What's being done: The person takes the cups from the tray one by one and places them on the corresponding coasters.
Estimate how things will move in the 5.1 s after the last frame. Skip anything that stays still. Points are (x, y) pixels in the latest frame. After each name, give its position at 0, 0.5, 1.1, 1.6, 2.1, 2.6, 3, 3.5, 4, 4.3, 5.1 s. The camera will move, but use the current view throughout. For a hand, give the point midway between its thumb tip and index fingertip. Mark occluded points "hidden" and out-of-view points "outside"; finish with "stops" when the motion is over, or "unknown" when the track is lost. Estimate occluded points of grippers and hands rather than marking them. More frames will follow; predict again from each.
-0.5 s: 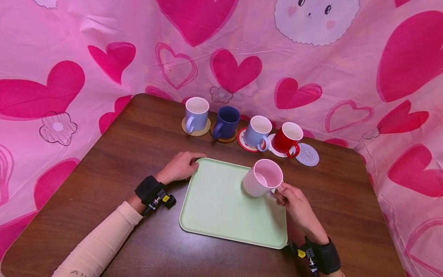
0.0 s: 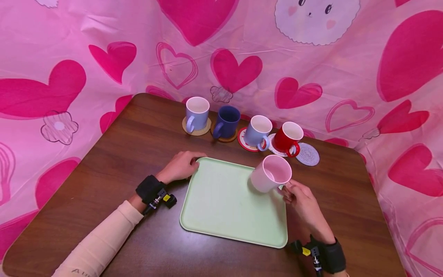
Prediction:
pink mug: (271, 174) (276, 172) (281, 171) (286, 168) (292, 167) (298, 165) (305, 162) (310, 160) (315, 156) (319, 152) (323, 148)
right hand: (283, 189) (288, 188) (294, 187) (299, 185) (305, 184) (312, 182) (318, 180) (323, 176) (327, 172) (331, 168) (332, 162)

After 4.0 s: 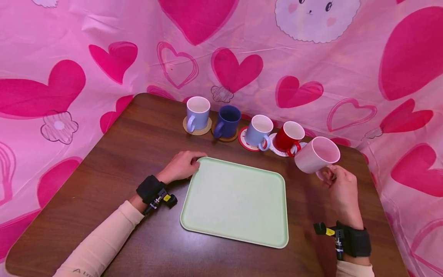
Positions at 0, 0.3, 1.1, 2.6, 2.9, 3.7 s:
pink mug: (317, 155) (321, 152) (324, 147) (319, 144) stops
right hand: (329, 171) (333, 168) (334, 161) (325, 154) (324, 154) (322, 154)

